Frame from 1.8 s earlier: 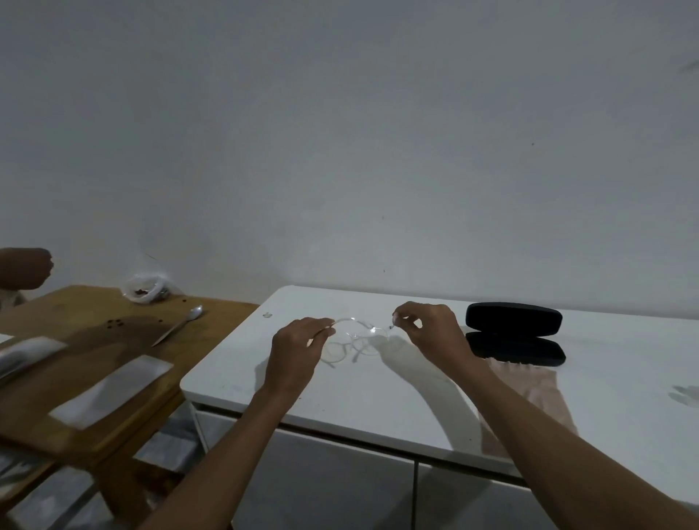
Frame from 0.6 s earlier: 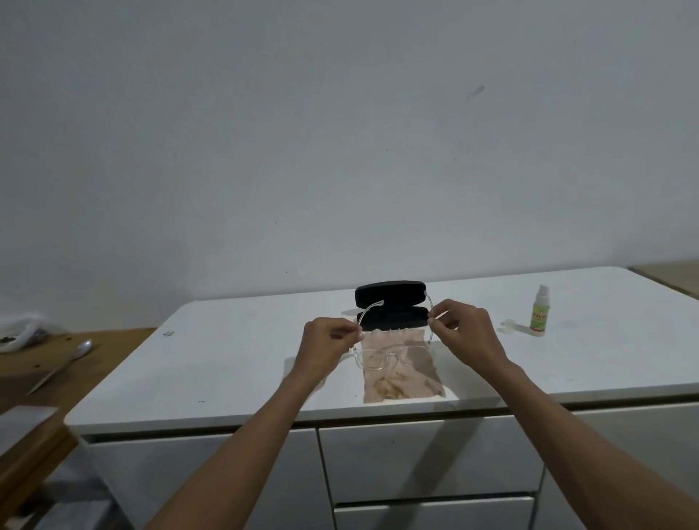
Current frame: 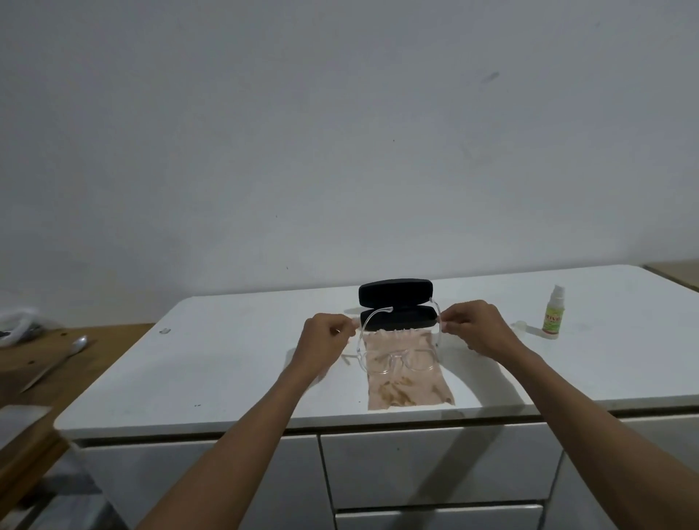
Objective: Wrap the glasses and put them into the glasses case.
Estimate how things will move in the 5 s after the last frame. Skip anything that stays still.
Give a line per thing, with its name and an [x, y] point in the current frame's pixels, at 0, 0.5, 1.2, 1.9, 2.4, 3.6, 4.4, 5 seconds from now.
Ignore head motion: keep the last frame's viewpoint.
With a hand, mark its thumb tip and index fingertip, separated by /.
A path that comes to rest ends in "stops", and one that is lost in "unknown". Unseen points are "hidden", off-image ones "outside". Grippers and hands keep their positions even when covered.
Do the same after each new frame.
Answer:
left hand: [356, 318]/[359, 332] [366, 340]/[366, 339] [353, 344]/[365, 338] [339, 347]/[354, 346] [387, 412]/[385, 395] [370, 340]/[373, 341] [359, 344]/[352, 343] [372, 340]/[381, 329]
right hand: [447, 325]/[441, 327] [423, 338]/[423, 336] [434, 328]/[421, 333] [455, 335]/[447, 341] [441, 403]/[436, 391] [426, 341]/[419, 338] [445, 341]/[447, 346] [439, 324]/[435, 318]

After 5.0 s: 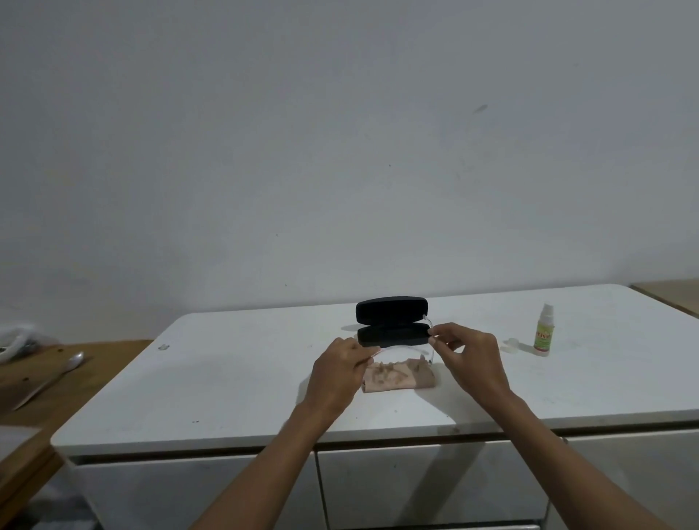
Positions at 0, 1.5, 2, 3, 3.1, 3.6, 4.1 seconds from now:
clear-framed glasses: [399, 366] [397, 368] [395, 355] [392, 327] stops
peach cleaning cloth: [399, 375] [397, 376] [395, 364] [391, 332] stops
left hand: [369, 356]/[378, 345] [381, 386]/[380, 361] [379, 375]/[382, 350] [377, 338]/[381, 324] [378, 337]/[382, 323] [377, 337]/[379, 321] [366, 321]/[366, 310]
right hand: [433, 341]/[430, 335] [414, 385]/[405, 355] [412, 369]/[406, 345] [410, 333]/[401, 323] [407, 332]/[401, 323] [410, 328]/[402, 320] [422, 305]/[421, 302]

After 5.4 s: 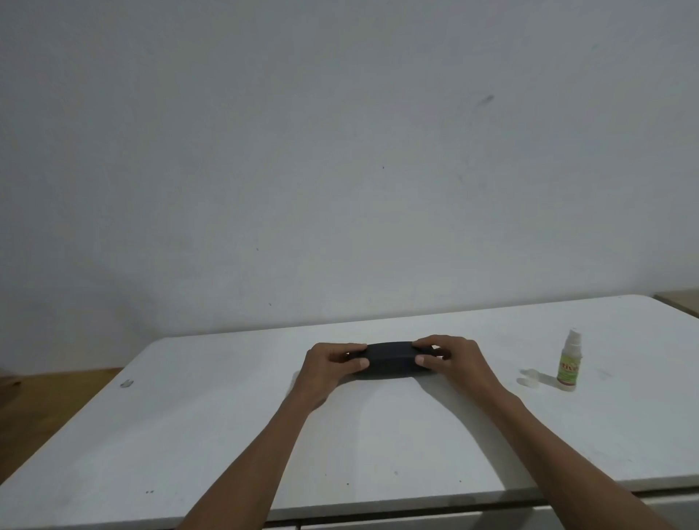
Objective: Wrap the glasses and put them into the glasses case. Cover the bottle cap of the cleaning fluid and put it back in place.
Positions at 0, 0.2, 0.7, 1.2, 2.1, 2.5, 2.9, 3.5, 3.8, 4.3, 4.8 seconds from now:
black glasses case: [390, 360] [392, 362] [388, 355] [376, 317] stops
small spray bottle with green label: [569, 362] [569, 362] [569, 362] [569, 362] [569, 362] [569, 362] [570, 359] [568, 359] [568, 356] [568, 358] [507, 333]
clear bottle cap: [528, 382] [528, 382] [528, 382] [528, 382] [528, 382] [529, 378] [531, 374] [561, 313] [575, 324] [573, 331] [509, 310]
left hand: [367, 366]/[365, 349] [367, 378]/[364, 353] [367, 368]/[365, 343] [359, 329]/[357, 311] [398, 335]/[392, 309] [526, 377]/[524, 344] [537, 381]/[548, 370] [572, 322]/[565, 307] [582, 332]/[584, 319] [579, 342]/[580, 322] [436, 340]/[411, 323]
right hand: [419, 360]/[415, 348] [422, 369]/[416, 354] [415, 366]/[411, 347] [395, 324]/[395, 314] [418, 314]/[421, 292] [551, 293]/[564, 262] [559, 360]/[580, 341] [563, 365]/[568, 356] [563, 364]/[567, 356] [565, 365]/[565, 353] [502, 339]/[506, 333]

